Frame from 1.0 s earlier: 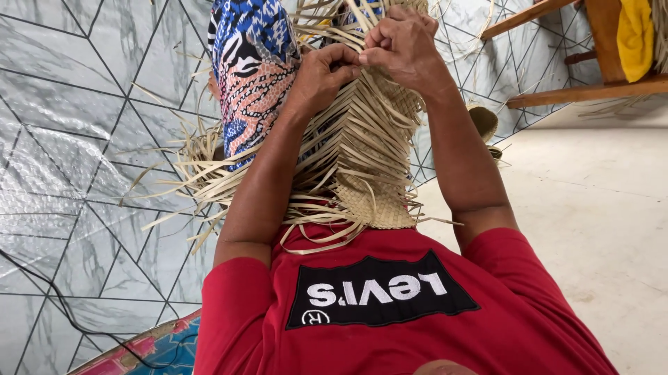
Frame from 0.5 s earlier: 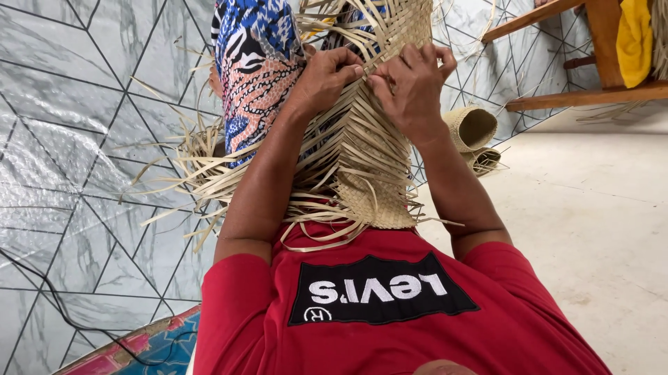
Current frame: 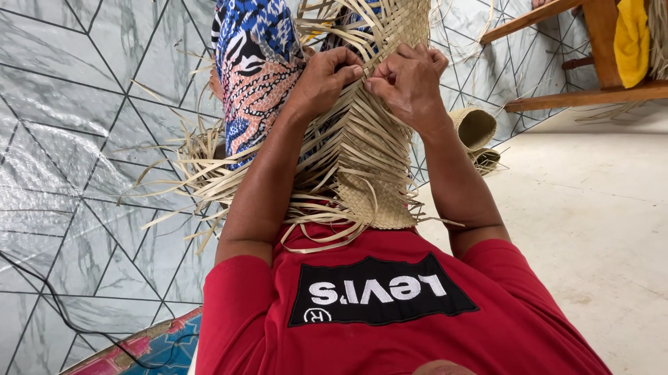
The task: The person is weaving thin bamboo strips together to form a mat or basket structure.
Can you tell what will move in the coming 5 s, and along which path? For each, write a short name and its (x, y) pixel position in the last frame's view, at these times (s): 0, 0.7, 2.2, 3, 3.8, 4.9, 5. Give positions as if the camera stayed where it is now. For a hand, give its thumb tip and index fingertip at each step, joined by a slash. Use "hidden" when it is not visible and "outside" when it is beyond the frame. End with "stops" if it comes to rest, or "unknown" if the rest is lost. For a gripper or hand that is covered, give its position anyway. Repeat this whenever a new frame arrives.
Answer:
right hand: (367, 81)/(381, 87) (393, 64)/(382, 47) (384, 79)/(400, 42) (359, 57)/(364, 60) (363, 87)/(367, 85) (391, 80)/(391, 84) (386, 79)/(393, 82)

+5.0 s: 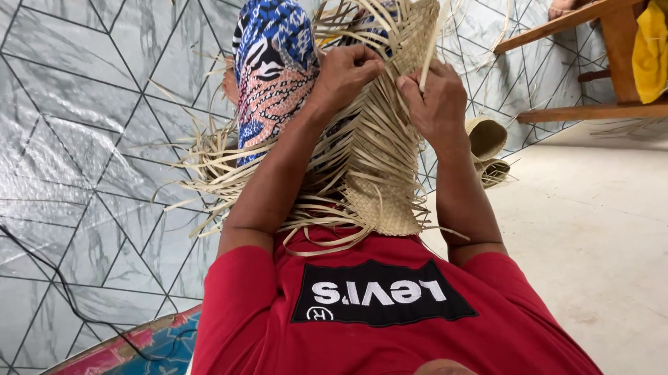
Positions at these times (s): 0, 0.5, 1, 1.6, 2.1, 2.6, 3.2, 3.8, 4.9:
left hand: (381, 68)/(379, 71) (376, 65)/(376, 69) (372, 58)/(368, 61) (371, 70)/(367, 73) (370, 70)/(368, 75) (371, 57)/(371, 67) (383, 64)/(368, 81) (376, 78)/(369, 79) (382, 73)/(369, 76)
right hand: (403, 82)/(410, 86) (389, 80)/(397, 85) (420, 41)/(424, 39) (378, 48)/(383, 51) (393, 75)/(408, 67) (450, 81)/(461, 79) (392, 82)/(402, 98) (417, 59)/(423, 56) (456, 99)/(468, 79)

